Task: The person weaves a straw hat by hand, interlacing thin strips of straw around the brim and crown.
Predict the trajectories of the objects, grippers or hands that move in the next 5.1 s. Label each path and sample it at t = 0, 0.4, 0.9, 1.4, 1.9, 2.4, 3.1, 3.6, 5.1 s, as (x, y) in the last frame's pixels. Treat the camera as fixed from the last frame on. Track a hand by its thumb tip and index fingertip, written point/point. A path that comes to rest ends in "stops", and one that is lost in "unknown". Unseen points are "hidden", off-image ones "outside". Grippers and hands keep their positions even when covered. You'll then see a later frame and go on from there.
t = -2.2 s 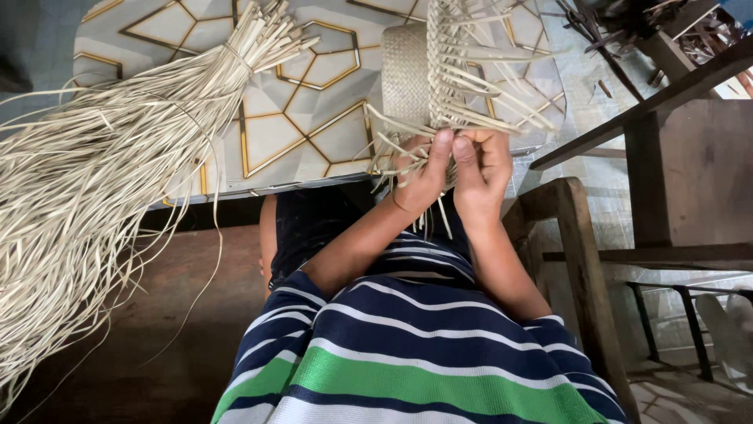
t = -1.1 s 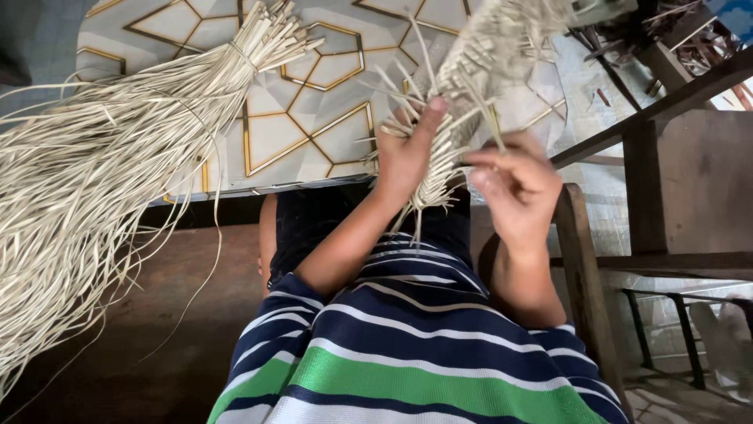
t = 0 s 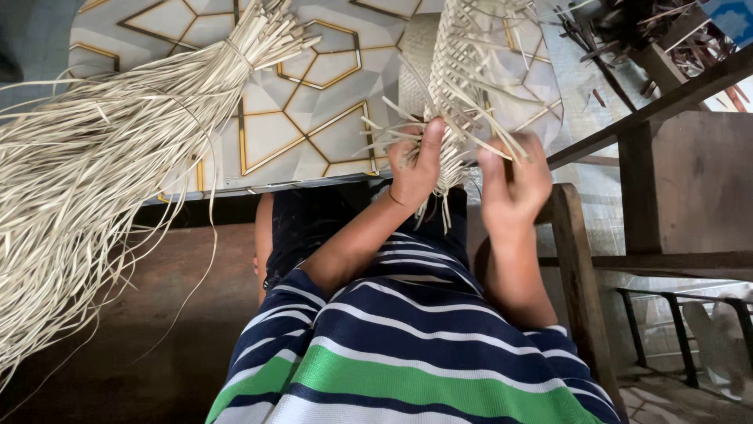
partly woven straw hat: (445, 73) (428, 74) (429, 75) (432, 74) (436, 76) (443, 80) (450, 83) (454, 70) (437, 84)
left hand: (436, 122)/(430, 154) (445, 135)/(450, 155) (442, 129)/(448, 142) (439, 129)/(443, 142) (439, 127)/(447, 155) (461, 138)/(462, 142) (469, 143)/(464, 143) (437, 113)/(442, 127) (460, 142)/(464, 173)
right hand: (488, 146)/(486, 148) (451, 161)/(463, 144) (449, 159)/(455, 147) (445, 159)/(451, 152) (456, 150)/(462, 147) (473, 151)/(472, 158) (472, 149)/(470, 158) (454, 142)/(457, 147) (473, 156)/(476, 157)

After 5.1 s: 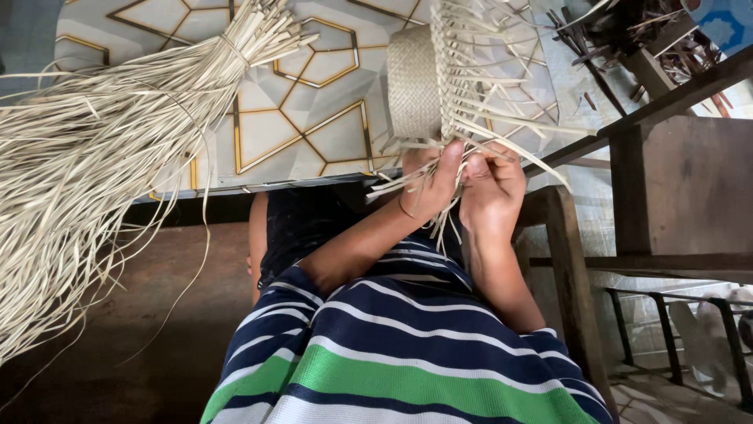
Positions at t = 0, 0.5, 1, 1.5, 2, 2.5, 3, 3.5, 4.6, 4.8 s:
partly woven straw hat: (438, 85) (437, 85) (434, 84) (434, 83) (439, 83) (445, 82) (448, 81) (450, 84) (458, 84) (461, 88)
left hand: (460, 143)/(464, 174) (454, 147)/(458, 168) (448, 149)/(454, 171) (445, 144)/(447, 167) (452, 140)/(457, 161) (441, 140)/(453, 165) (455, 138)/(453, 163) (467, 145)/(476, 169) (468, 149)/(475, 158) (480, 151)/(485, 155)
right hand: (472, 156)/(476, 158) (464, 160)/(464, 161) (462, 155)/(468, 156) (457, 169)/(473, 156) (454, 167)/(468, 152) (461, 157)/(472, 159) (469, 155)/(469, 154) (478, 148)/(485, 154) (480, 151)/(478, 153) (479, 144)/(480, 150)

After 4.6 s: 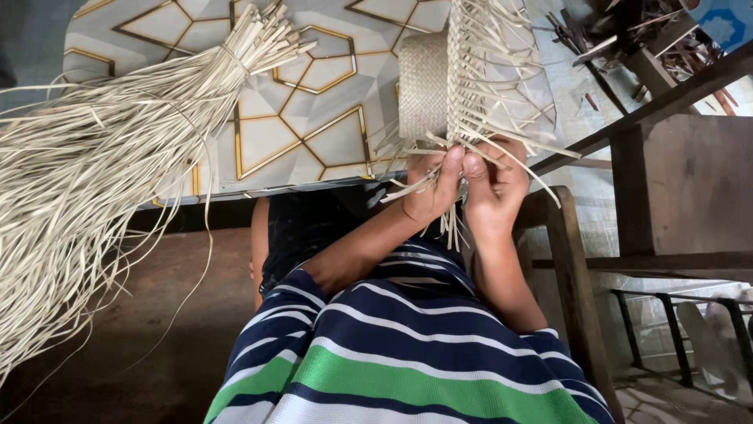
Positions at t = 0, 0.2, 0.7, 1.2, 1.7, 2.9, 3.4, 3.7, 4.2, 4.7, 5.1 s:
partly woven straw hat: (448, 87) (452, 90) (459, 81) (476, 89) (425, 84) (446, 79) (444, 79) (449, 79) stops
left hand: (461, 150)/(468, 159) (472, 152)/(478, 156) (449, 146)/(449, 130) (465, 149)/(456, 141) (435, 140)/(435, 175) (451, 140)/(452, 162) (445, 130)/(450, 154) (465, 148)/(467, 161) (462, 155)/(462, 161) (455, 151)/(460, 157) (460, 151)/(462, 152)
right hand: (471, 152)/(469, 154) (471, 145)/(472, 151) (463, 147)/(479, 142) (472, 178)/(486, 173) (460, 177)/(466, 159) (471, 152)/(475, 157) (466, 156)/(475, 152) (486, 144)/(485, 149) (498, 131)/(507, 137) (470, 157)/(474, 152) (474, 150)/(471, 155)

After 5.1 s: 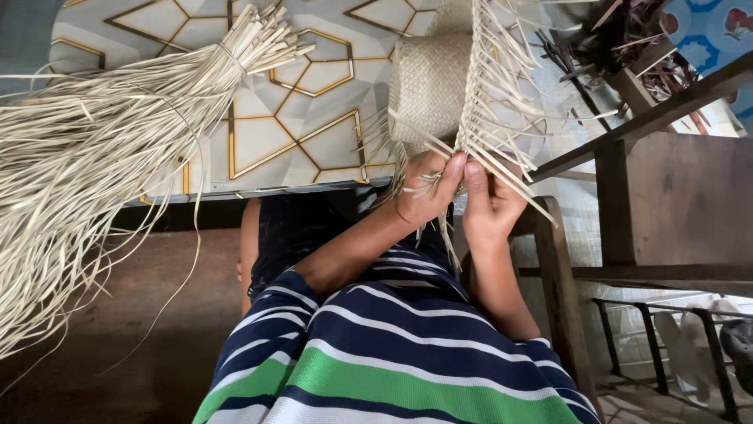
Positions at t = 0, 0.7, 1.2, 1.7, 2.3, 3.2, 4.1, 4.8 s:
partly woven straw hat: (453, 88) (462, 89) (381, 89) (407, 95) (417, 95) (427, 95) (439, 91) (388, 85)
left hand: (460, 159)/(461, 161) (450, 153)/(437, 135) (409, 136)/(426, 155) (441, 141)/(447, 156) (450, 146)/(451, 172) (458, 156)/(457, 168) (447, 138)/(439, 130) (406, 138)/(412, 140)
right hand: (474, 159)/(471, 164) (441, 173)/(446, 179) (423, 163)/(429, 155) (454, 154)/(457, 156) (461, 161)/(462, 162) (473, 150)/(475, 158) (460, 168)/(461, 169) (440, 158)/(443, 154)

